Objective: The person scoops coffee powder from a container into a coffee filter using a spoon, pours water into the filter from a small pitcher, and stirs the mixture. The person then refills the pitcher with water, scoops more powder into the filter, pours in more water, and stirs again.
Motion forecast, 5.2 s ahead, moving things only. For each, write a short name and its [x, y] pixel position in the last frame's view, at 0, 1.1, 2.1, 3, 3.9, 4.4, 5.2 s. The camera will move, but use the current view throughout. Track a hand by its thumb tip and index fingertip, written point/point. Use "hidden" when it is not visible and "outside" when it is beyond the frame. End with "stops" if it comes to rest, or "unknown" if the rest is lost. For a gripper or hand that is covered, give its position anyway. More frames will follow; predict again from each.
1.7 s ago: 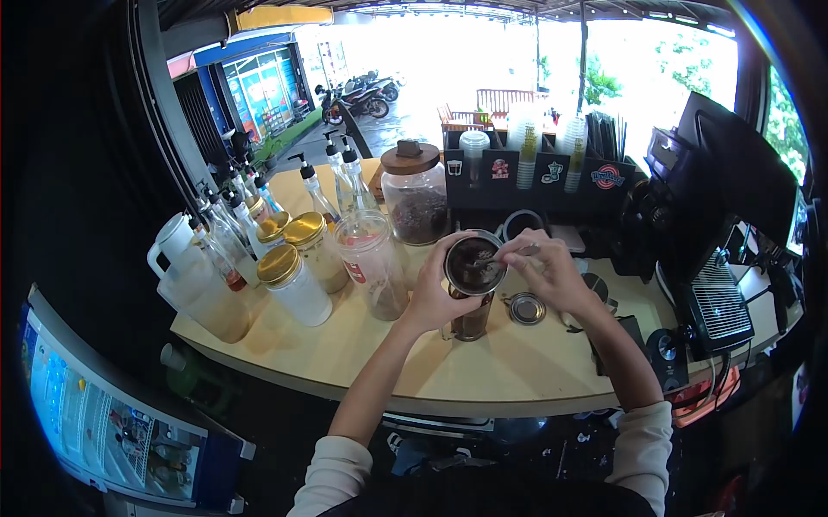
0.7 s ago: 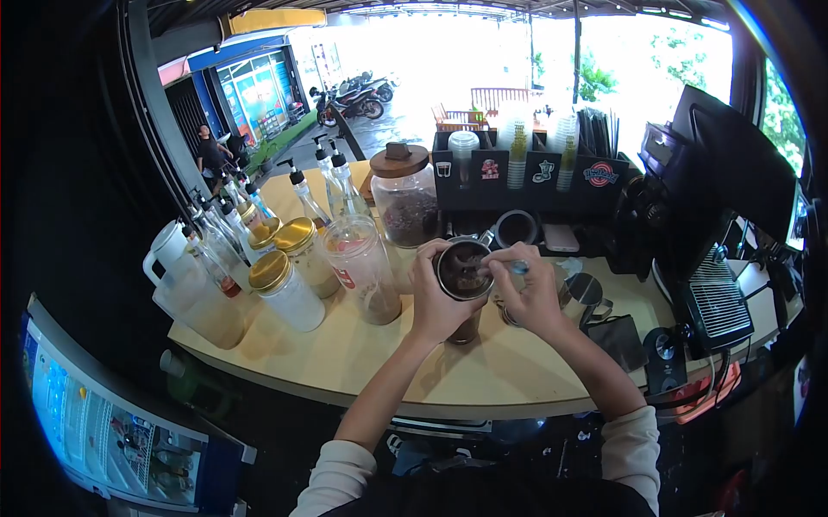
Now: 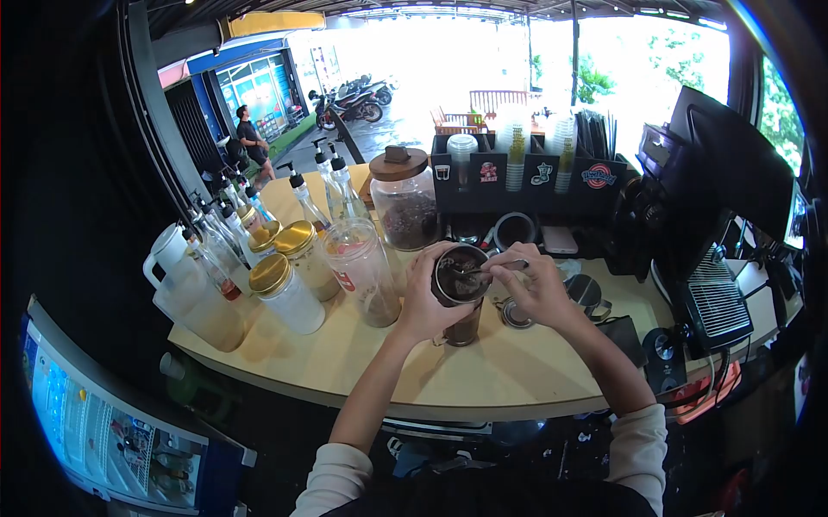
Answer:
metal spoon: [489, 269] [480, 273] [476, 293] [484, 280] [484, 266] [474, 268] [444, 256]
left hand: [471, 300]/[450, 246] [479, 300]/[452, 245] [475, 303]/[451, 243] [472, 301]/[452, 247] [475, 301]/[448, 254] [466, 295]/[443, 243] [448, 257]/[449, 255]
right hand: [492, 275]/[487, 273] [488, 281]/[485, 270] [483, 303]/[474, 289] [483, 286]/[485, 280] [482, 270]/[480, 262] [479, 273]/[475, 265] [607, 307]/[610, 301]

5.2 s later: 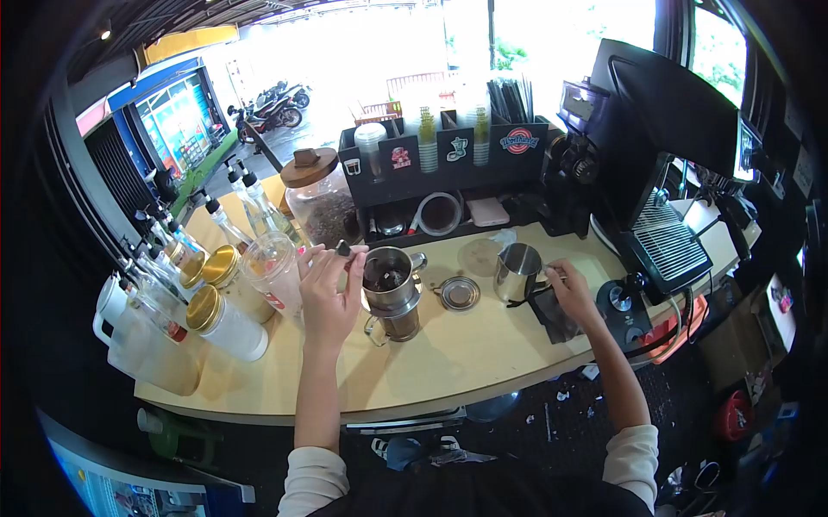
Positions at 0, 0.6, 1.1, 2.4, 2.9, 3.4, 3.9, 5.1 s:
metal spoon: [358, 256] [336, 256] [333, 249] [334, 248] [333, 249] [328, 250] [340, 258] [382, 271]
small steel pitcher: [517, 273] [489, 249] [401, 217] [382, 225] [374, 226] [383, 219] [404, 223] [491, 284]
left hand: [363, 256]/[364, 254] [332, 251]/[335, 243] [332, 246]/[333, 235] [335, 242]/[335, 232] [330, 244]/[329, 232] [327, 247]/[329, 235] [341, 253]/[343, 240] [371, 276]/[374, 267]
right hand: [550, 271]/[552, 265] [518, 234]/[523, 239] [416, 199]/[434, 191] [394, 211]/[405, 196] [386, 214]/[397, 197] [395, 207]/[406, 192] [421, 213]/[436, 198] [526, 251]/[525, 222]

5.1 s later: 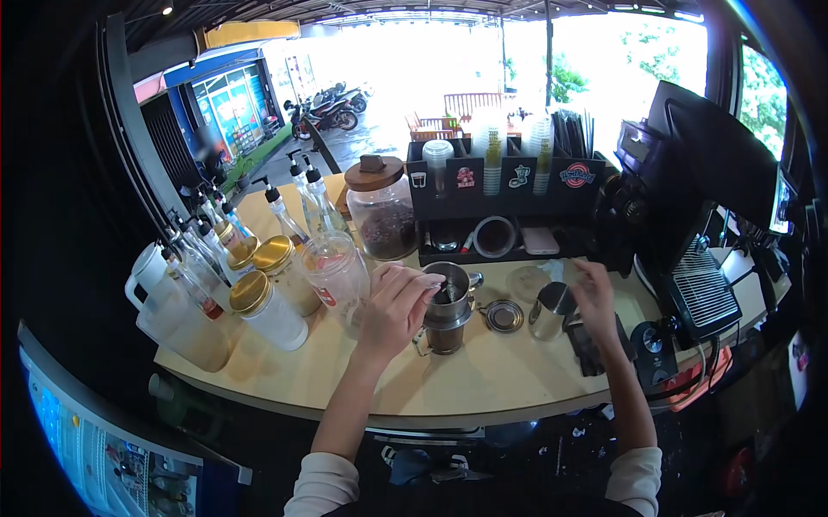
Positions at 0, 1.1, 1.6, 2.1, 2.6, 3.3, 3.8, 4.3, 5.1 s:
metal spoon: [444, 284] [467, 281] [459, 293] [448, 302] [445, 308] [470, 277] [469, 281] [466, 275] [470, 288]
left hand: [433, 287]/[437, 280] [458, 316]/[433, 266] [448, 314]/[427, 256] [460, 307]/[419, 258] [451, 302]/[428, 256] [444, 316]/[431, 257] [457, 316]/[434, 258] [461, 311]/[429, 262] [458, 316]/[434, 258]
right hand: [574, 283]/[577, 256] [466, 281]/[463, 278] [464, 304]/[459, 294] [458, 312]/[453, 304] [449, 318]/[448, 310] [469, 278]/[467, 283] [458, 284]/[467, 285] [465, 273]/[461, 281] [475, 283]/[466, 285]

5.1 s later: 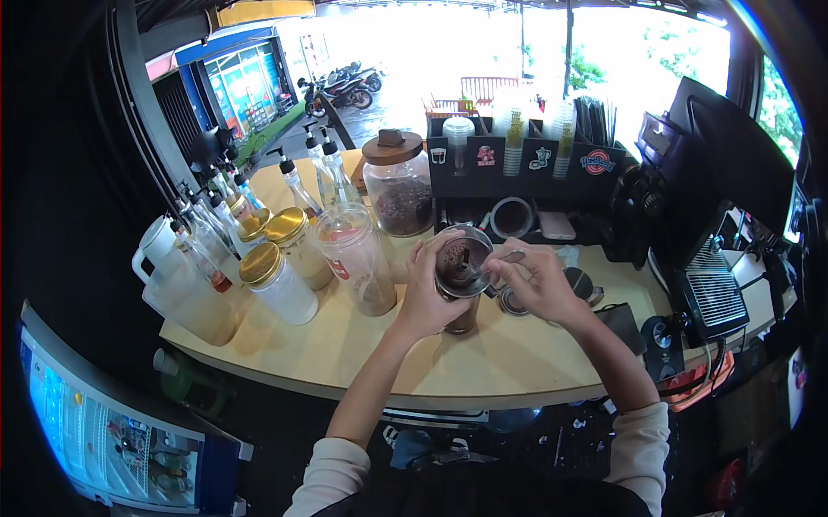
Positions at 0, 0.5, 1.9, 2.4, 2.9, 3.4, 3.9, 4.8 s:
metal drip coffee filter: [462, 264] [459, 265] [458, 263] [455, 258] [460, 258] [452, 248] [454, 254] [456, 264]
metal spoon: [490, 265] [488, 259] [486, 264] [482, 258] [498, 251] [530, 298] [526, 321] [523, 323]
left hand: [475, 295]/[455, 233] [472, 297]/[458, 235] [470, 295]/[455, 235] [469, 289]/[447, 230] [468, 288]/[452, 227] [462, 272]/[445, 219] [465, 275]/[443, 224] [466, 286]/[441, 233]
right hand: [496, 261]/[486, 262] [491, 255]/[486, 261] [483, 264]/[484, 263] [482, 254]/[477, 258] [504, 245]/[494, 255] [543, 301]/[539, 295] [530, 335]/[525, 325] [591, 288]/[589, 293]

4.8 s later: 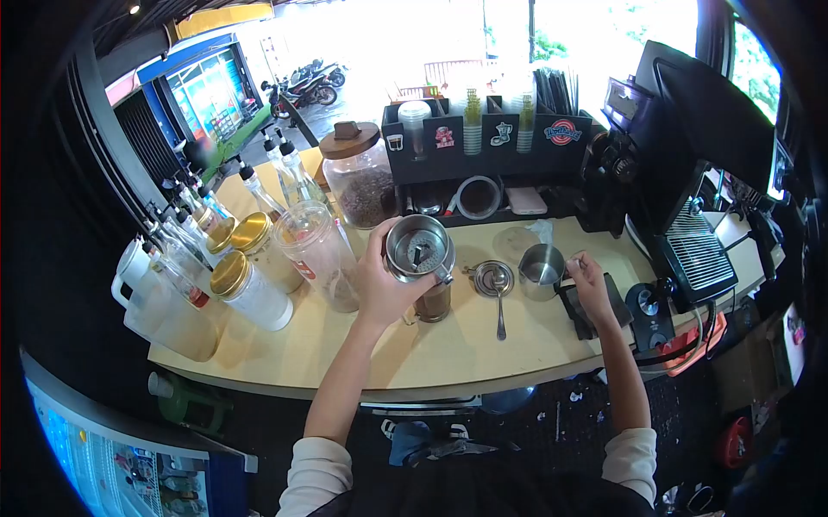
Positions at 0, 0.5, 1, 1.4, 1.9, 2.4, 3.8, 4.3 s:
small steel pitcher: [542, 271] [484, 228] [406, 186] [378, 189] [381, 183] [398, 180] [536, 269] [501, 315]
left hand: [433, 272]/[400, 221] [437, 275]/[400, 219] [440, 269]/[401, 216] [442, 266]/[403, 216] [444, 269]/[406, 218] [443, 269]/[409, 217] [435, 273]/[409, 217] [420, 289]/[385, 231]
right hand: [567, 262]/[566, 266] [532, 217]/[541, 218] [462, 185]/[482, 169] [433, 187]/[449, 169] [422, 195]/[433, 174] [437, 189]/[442, 170] [564, 219]/[572, 231] [556, 234]/[562, 248]

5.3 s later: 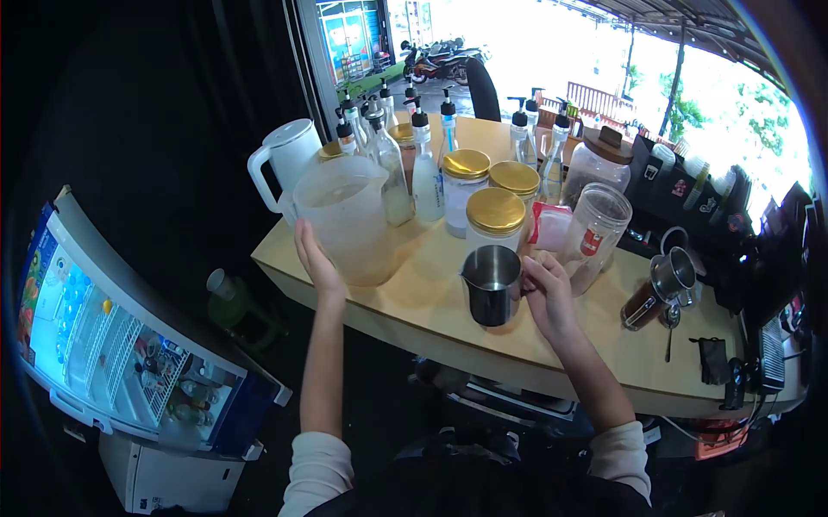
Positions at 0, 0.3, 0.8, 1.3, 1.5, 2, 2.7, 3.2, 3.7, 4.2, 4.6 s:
small steel pitcher: [492, 284] [446, 275] [451, 281] [469, 287] [479, 293] [496, 309] [500, 317] [499, 316] [499, 316] [491, 302] [450, 257]
translucent plastic water jug: [345, 221] [349, 221] [362, 218] [395, 223] [407, 227] [422, 233] [428, 238] [433, 241] [431, 240] [414, 231] [377, 217]
left hand: [300, 225]/[303, 216] [294, 180]/[311, 175] [318, 179]/[329, 166] [360, 179]/[374, 168] [378, 183]/[394, 171] [399, 190]/[410, 177] [408, 200]/[417, 181] [414, 203]/[424, 184] [411, 201]/[419, 182] [386, 189]/[396, 173] [330, 174]/[343, 163]
right hand: [525, 262]/[535, 270] [479, 255]/[489, 265] [483, 263]/[491, 276] [501, 273]/[511, 283] [513, 279]/[520, 292] [527, 298]/[535, 311] [529, 310]/[534, 320] [528, 310]/[534, 319] [528, 311]/[534, 319] [523, 294]/[529, 305] [487, 239]/[493, 251]

